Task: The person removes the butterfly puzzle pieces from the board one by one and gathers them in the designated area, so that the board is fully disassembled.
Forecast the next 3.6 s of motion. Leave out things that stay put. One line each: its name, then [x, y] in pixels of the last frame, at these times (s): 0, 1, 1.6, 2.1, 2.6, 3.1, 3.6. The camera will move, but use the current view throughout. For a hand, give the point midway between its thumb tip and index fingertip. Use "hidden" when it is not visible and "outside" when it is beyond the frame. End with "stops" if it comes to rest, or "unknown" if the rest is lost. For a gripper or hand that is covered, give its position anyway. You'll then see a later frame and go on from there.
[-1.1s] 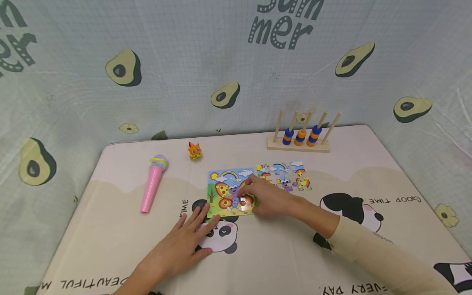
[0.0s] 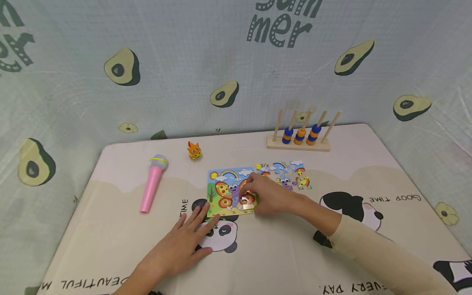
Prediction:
puzzle piece with orange butterfly wing and green corner: [248, 201] [271, 200] [284, 201] [295, 201] [304, 201] [309, 200] [308, 200]
right hand: [245, 203] [268, 201] [281, 201] [291, 202] [301, 201] stops

